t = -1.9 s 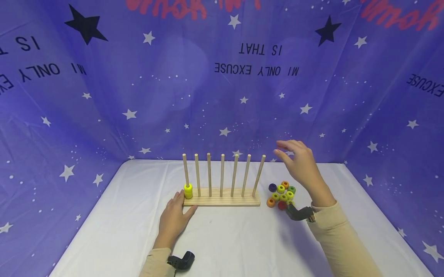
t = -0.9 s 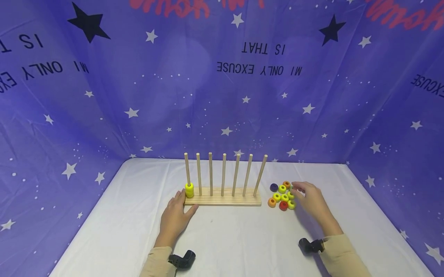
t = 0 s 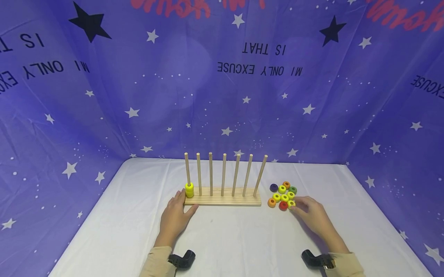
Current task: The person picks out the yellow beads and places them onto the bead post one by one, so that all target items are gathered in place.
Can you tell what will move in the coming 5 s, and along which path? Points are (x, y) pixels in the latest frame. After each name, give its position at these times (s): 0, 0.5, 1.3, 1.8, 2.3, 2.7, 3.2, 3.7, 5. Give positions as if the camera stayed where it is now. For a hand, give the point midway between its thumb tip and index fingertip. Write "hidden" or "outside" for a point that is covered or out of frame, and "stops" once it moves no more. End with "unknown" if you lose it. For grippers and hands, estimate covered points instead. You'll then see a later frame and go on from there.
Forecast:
yellow bead: (292, 204) (292, 203) (293, 198) (293, 184) (289, 169) (280, 154) (268, 142) (250, 139) (191, 148)
right hand: (292, 204) (291, 204) (292, 199) (292, 184) (286, 170) (279, 156) (266, 142) (247, 140) (188, 149)

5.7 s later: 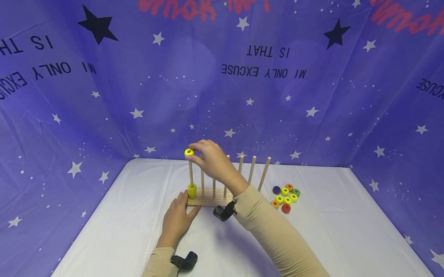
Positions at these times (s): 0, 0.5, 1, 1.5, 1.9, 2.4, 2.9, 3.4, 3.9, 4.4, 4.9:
yellow bead: (189, 153) (192, 183) stops
right hand: (185, 153) (191, 150) (217, 141) (258, 143) (281, 158) (294, 178) (295, 195) (294, 197) stops

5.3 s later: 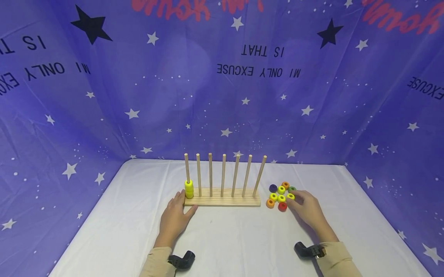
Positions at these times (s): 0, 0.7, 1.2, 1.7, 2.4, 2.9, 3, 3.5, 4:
yellow bead: (291, 197) (290, 172) (283, 153) (270, 143) (236, 143) (202, 146) (197, 148) (186, 150) (186, 152)
right hand: (288, 196) (288, 173) (281, 153) (267, 144) (233, 143) (198, 148) (193, 149) (181, 152) (181, 154)

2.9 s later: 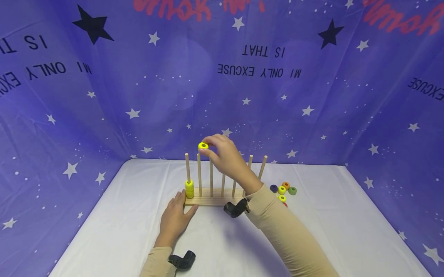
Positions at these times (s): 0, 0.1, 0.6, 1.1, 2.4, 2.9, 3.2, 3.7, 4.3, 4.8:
yellow bead: (203, 146) (198, 148) (187, 150) (186, 152) (187, 154) (189, 179) stops
right hand: (199, 148) (193, 149) (182, 152) (181, 153) (183, 155) (184, 153) (190, 150) (218, 147) (270, 150) (291, 166)

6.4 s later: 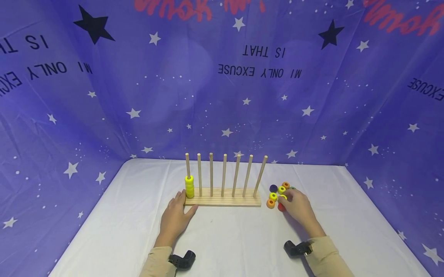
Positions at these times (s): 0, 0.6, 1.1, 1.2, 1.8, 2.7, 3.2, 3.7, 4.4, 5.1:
yellow bead: (282, 197) (290, 198) (290, 198) (290, 197) (289, 180) (275, 144) (254, 142) (225, 144) (193, 148) (186, 152)
right hand: (281, 197) (288, 198) (288, 198) (288, 196) (287, 180) (271, 146) (250, 143) (221, 146) (188, 151) (181, 154)

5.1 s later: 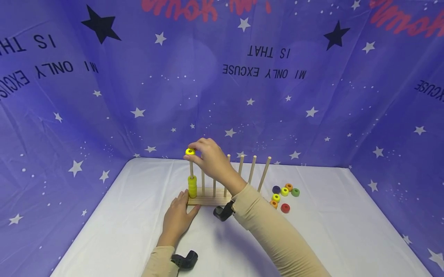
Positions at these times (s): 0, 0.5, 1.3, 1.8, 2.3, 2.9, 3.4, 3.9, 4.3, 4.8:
yellow bead: (190, 152) (190, 152) (192, 174) stops
right hand: (185, 154) (184, 154) (186, 154) (196, 152) (224, 145) (260, 149) (278, 163) (278, 181) (279, 190) (277, 195)

